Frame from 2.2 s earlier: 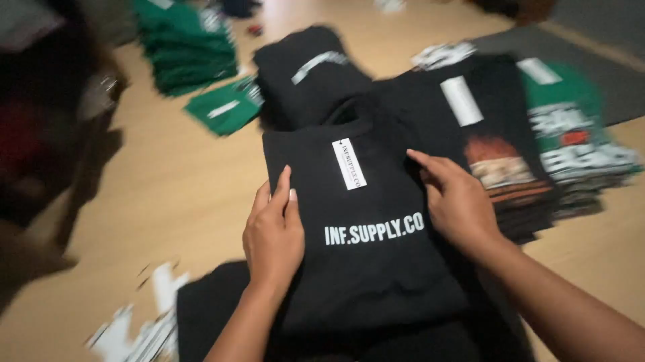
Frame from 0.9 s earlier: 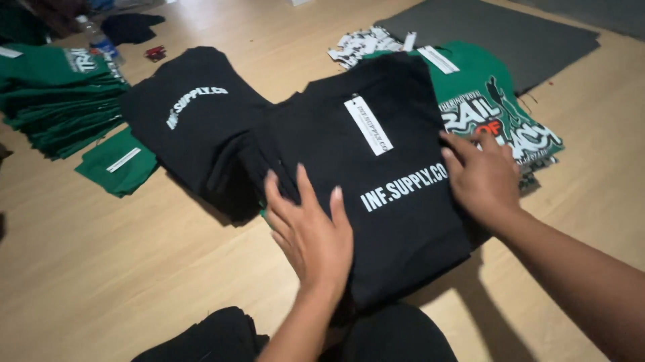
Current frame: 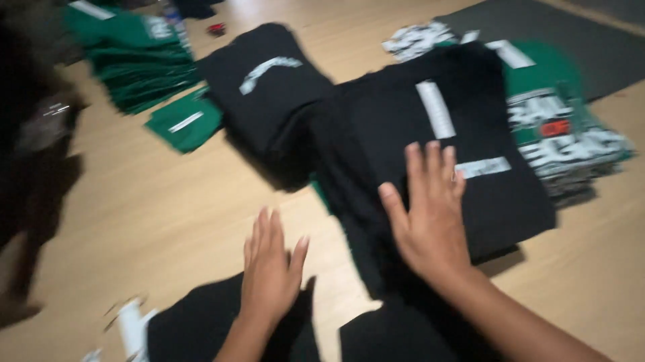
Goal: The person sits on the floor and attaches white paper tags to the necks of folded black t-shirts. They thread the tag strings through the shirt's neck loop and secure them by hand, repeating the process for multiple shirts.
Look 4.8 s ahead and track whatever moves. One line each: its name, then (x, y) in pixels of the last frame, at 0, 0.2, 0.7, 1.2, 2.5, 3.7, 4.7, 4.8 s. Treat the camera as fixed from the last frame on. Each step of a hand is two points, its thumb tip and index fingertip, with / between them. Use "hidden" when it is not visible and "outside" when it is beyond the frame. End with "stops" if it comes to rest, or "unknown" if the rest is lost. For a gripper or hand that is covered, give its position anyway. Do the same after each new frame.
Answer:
folded black t-shirt with red tongue logo: (230, 330) (230, 330) (242, 327) (254, 344) outside stops
left hand: (303, 240)/(273, 214) (272, 268)/(242, 246) (241, 287)/(209, 291) (233, 280)/(219, 302) (264, 311)/(259, 290) (177, 324)/(188, 317) (202, 333)/(212, 335) (194, 337)/(203, 337)
right hand: (386, 190)/(414, 150) (337, 230)/(350, 201) (331, 257)/(382, 249) (310, 261)/(355, 247) (274, 317)/(281, 280) (271, 319)/(274, 289) (291, 283)/(280, 290) (285, 284)/(276, 291)

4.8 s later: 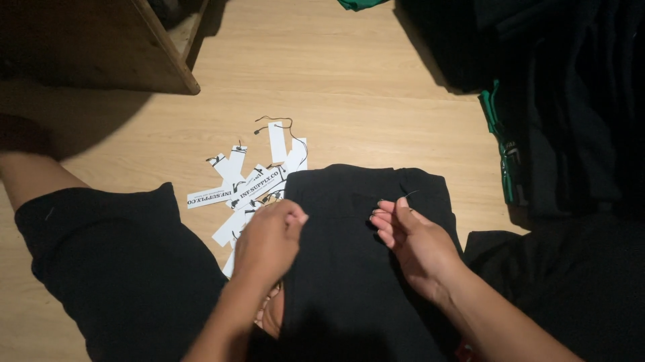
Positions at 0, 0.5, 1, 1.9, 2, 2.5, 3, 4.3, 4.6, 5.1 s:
white paper tag with black string: (232, 228) (240, 236) (230, 227) (373, 209) (378, 211) (372, 209) (389, 236) (371, 225) (373, 229) (346, 214)
left hand: (294, 221)/(300, 225) (238, 252)/(228, 232) (226, 226)/(222, 223) (398, 210)/(380, 211) (394, 217)/(382, 211) (370, 214)/(373, 199) (396, 235)/(395, 222) (377, 220)/(377, 213) (371, 227)/(371, 218) (348, 212)/(346, 206)
right hand: (405, 197)/(382, 203) (392, 209)/(372, 205) (391, 209)/(372, 205) (389, 216)/(380, 221) (389, 219)/(380, 221) (389, 220)/(385, 215) (409, 205)/(409, 191) (416, 208)/(413, 189) (425, 205)/(420, 197) (429, 204)/(429, 209)

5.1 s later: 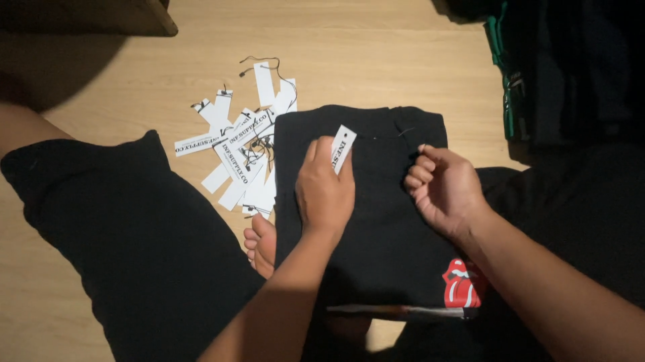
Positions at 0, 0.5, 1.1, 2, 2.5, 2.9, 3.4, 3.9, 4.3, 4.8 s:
white paper tag with black string: (340, 153) (341, 152) (355, 163) (372, 162) (372, 161) (347, 149) (277, 143) (293, 169) stops
left hand: (342, 155)/(340, 149) (353, 140)/(326, 128) (384, 163)/(382, 153) (381, 157)/(385, 144) (380, 157)/(375, 151) (347, 149)/(346, 140) (272, 150)/(273, 131) (381, 157)/(382, 149) (363, 140)/(363, 141) (363, 141)/(364, 142)
right hand: (427, 145)/(427, 150) (396, 155)/(388, 155) (391, 156)/(382, 155) (386, 149)/(377, 148) (388, 151)/(385, 151) (409, 138)/(404, 137) (423, 131)/(414, 134) (390, 148)/(387, 151) (388, 144)/(386, 143) (381, 140)/(381, 135)

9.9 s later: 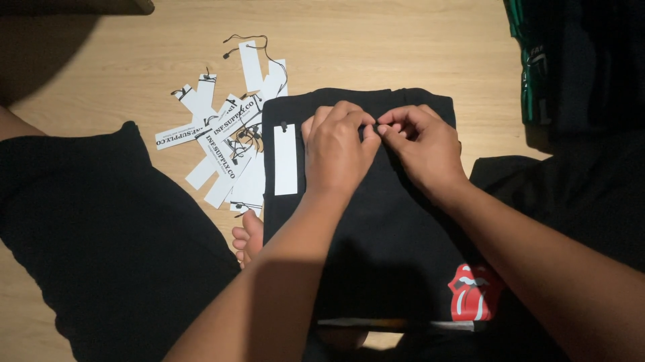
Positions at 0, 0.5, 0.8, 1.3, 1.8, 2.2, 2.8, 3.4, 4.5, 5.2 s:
left hand: (365, 129)/(369, 128) (372, 133)/(368, 122) (364, 131)/(367, 133) (366, 131)/(370, 133) (366, 130)/(370, 128) (366, 129)/(372, 129) (371, 121)/(368, 127) (369, 123)/(368, 128) (386, 120)/(369, 115) (396, 120)/(378, 122)
right hand: (383, 133)/(383, 126) (384, 131)/(383, 126) (382, 132)/(384, 126) (382, 131)/(383, 125) (396, 127)/(385, 121) (397, 131)/(385, 125) (399, 132)/(388, 123) (388, 130)/(386, 127) (384, 132)/(385, 125) (393, 133)/(388, 129)

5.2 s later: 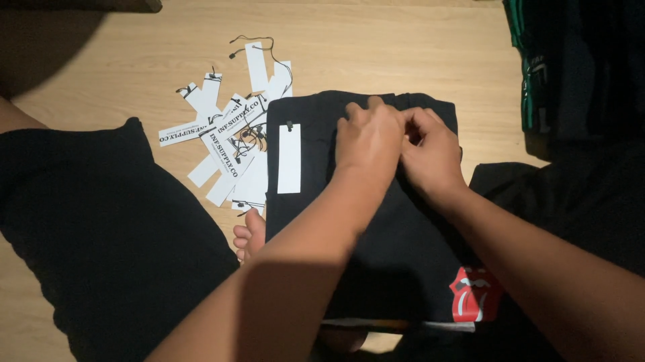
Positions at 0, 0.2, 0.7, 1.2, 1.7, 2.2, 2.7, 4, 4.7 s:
white paper tag with black string: (289, 159) (289, 159) (289, 159) (289, 159) (289, 159) (289, 159) (289, 159) (296, 156) (352, 135)
left hand: (399, 122)/(381, 124) (389, 120)/(376, 123) (395, 118)/(374, 130) (378, 125)/(373, 134) (387, 121)/(374, 131) (385, 126)/(371, 132) (383, 128)/(369, 126) (375, 128)/(375, 124) (363, 140)/(357, 130)
right hand: (396, 135)/(391, 130) (396, 129)/(391, 127) (398, 132)/(392, 128) (395, 135)/(391, 128) (398, 135)/(391, 126) (393, 136)/(389, 125) (388, 134)/(388, 125) (435, 121)/(428, 116) (463, 112)/(461, 112)

